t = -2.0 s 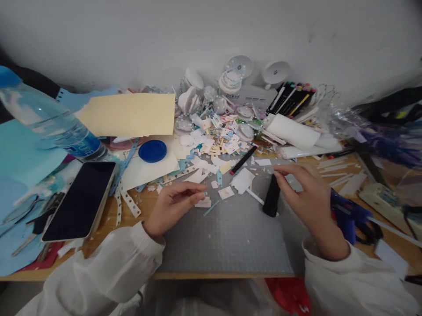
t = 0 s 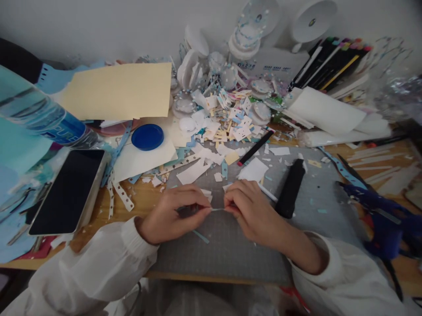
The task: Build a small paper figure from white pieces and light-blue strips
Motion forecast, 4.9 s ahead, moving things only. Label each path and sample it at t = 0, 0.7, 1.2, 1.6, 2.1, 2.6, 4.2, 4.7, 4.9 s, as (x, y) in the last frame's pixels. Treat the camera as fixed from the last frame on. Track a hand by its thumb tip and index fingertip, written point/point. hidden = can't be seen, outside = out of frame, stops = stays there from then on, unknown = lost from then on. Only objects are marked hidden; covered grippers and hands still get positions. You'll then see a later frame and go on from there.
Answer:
blue hot glue gun: (386, 215) (386, 215) (386, 215) (386, 215) (386, 215) (386, 215) (386, 215) (394, 216) (418, 218)
light-blue paper strip: (217, 209) (212, 210) (214, 211) (214, 214) (215, 218) (209, 203) (182, 260) (194, 256) (196, 227)
left hand: (210, 209)/(212, 214) (207, 198)/(216, 207) (212, 213)/(214, 216) (211, 216)/(216, 221) (216, 217)/(214, 228) (208, 202)/(214, 201) (183, 252)/(181, 238) (195, 245)/(193, 243) (198, 218)/(194, 219)
right hand: (228, 204)/(227, 209) (227, 207)/(228, 214) (222, 211)/(220, 215) (218, 212)/(218, 216) (221, 221)/(219, 224) (279, 165)/(266, 155) (358, 285)/(363, 267) (361, 217)/(384, 235) (391, 221)/(401, 234)

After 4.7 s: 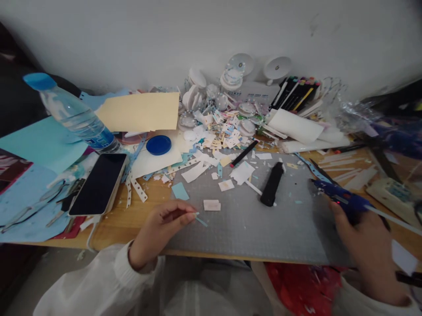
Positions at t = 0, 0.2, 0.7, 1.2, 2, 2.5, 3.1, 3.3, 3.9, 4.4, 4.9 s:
blue hot glue gun: (347, 200) (362, 200) (324, 159) (265, 187) (266, 190) (266, 191) (314, 170) (327, 180) (323, 193) stops
folded white paper piece: (212, 205) (212, 205) (212, 205) (212, 205) (212, 205) (212, 205) (212, 205) (212, 205) (212, 205) (212, 205) (221, 193)
light-blue paper strip: (197, 213) (198, 195) (206, 178) (209, 186) (210, 188) (210, 188) (205, 180) stops
left hand: (197, 214)/(195, 216) (200, 195)/(196, 198) (207, 180)/(204, 184) (209, 188)/(206, 190) (209, 193)/(206, 191) (210, 192)/(207, 193) (208, 184)/(204, 187) (208, 184)/(203, 186) (208, 188)/(198, 190) (205, 186)/(196, 185) (206, 186)/(200, 187)
right hand: (325, 203)/(344, 217) (344, 203)/(355, 215) (285, 166)/(299, 173) (244, 187)/(253, 184) (247, 190)/(253, 188) (247, 190)/(253, 187) (286, 174)/(303, 169) (307, 184)/(325, 184) (314, 208)/(329, 219) (219, 209)/(215, 201) (218, 193)/(222, 185)

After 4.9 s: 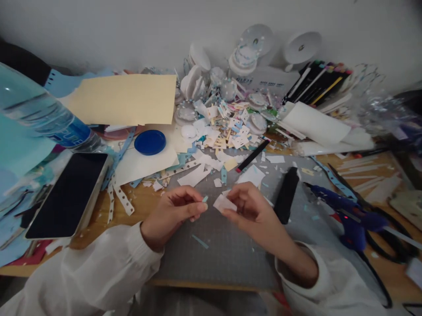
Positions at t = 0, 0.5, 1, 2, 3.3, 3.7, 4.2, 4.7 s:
folded white paper piece: (224, 205) (222, 205) (220, 210) (217, 212) (223, 203) (217, 216) (209, 236) (215, 254)
light-blue paper strip: (205, 199) (214, 209) (210, 210) hidden (213, 206) (209, 227) (215, 254) (218, 269)
left hand: (209, 207)/(200, 205) (214, 211)/(208, 213) (212, 210)/(205, 213) (213, 210)/(210, 210) (214, 209)/(211, 204) (218, 211)/(211, 208) (199, 252)/(193, 244) (205, 281)/(199, 274)
right hand: (224, 210)/(228, 200) (225, 212)/(229, 209) (223, 217)/(226, 209) (221, 221)/(224, 206) (226, 209)/(231, 194) (223, 220)/(223, 197) (242, 257)/(238, 271) (222, 283)/(219, 300)

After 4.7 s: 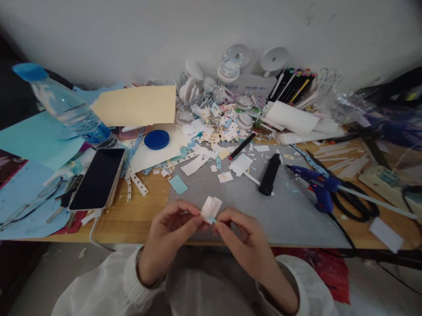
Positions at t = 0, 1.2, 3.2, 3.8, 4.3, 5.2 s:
blue hot glue gun: (321, 184) (321, 184) (343, 139) (266, 177) (261, 181) (259, 181)
folded white paper piece: (211, 209) (199, 203) (202, 200) stops
light-blue paper strip: (214, 221) (197, 214) stops
light-blue paper strip: hidden hidden (206, 173) (210, 190) (213, 193) (214, 192)
left hand: (203, 218)/(199, 215) (192, 202)/(195, 202) (206, 174)/(208, 174) (207, 184)/(204, 181) stops
right hand: (216, 223)/(214, 234) (229, 244)/(224, 246) (291, 149)/(309, 152) (246, 181)/(252, 175) (245, 185)/(251, 178) (246, 185)/(250, 179)

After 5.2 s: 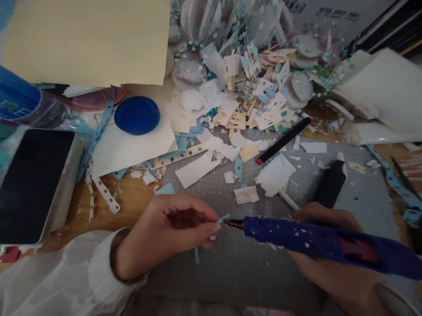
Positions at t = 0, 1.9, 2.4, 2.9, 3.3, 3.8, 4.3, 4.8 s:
blue hot glue gun: (326, 243) hidden (419, 230) (415, 233) stops
light-blue paper strip: (224, 219) (213, 200) (217, 238) hidden hidden (312, 283) (247, 209) (248, 211)
left hand: (219, 230)/(217, 224) (214, 215)/(209, 202) (218, 277)/(214, 223) unknown

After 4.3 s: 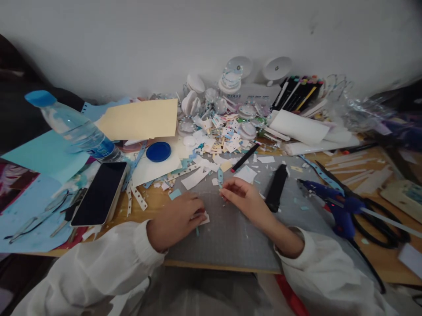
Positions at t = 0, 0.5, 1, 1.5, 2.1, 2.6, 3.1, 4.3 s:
folded white paper piece: (204, 219) (207, 212) (206, 200) (207, 205) (208, 208) (210, 210) (212, 211) (213, 202)
light-blue paper strip: (197, 231) (201, 227) (213, 211) (216, 218) (218, 220) (220, 222) (220, 220) (213, 217)
light-blue paper strip: (220, 188) (220, 188) (220, 198) (217, 205) (214, 206) (216, 206) hidden (220, 209)
left hand: (206, 216)/(203, 219) (208, 210)/(205, 213) (213, 193)/(208, 189) (210, 197)/(210, 192) (211, 201)/(210, 194) (212, 204)/(210, 196) (213, 207)/(211, 199) (207, 194)/(205, 196)
right hand: (219, 191)/(222, 191) (222, 189)/(226, 193) (223, 196)/(232, 205) (218, 202)/(227, 211) (215, 204)/(225, 211) (216, 208)/(219, 210) (216, 208)/(219, 209) (219, 196)/(223, 206)

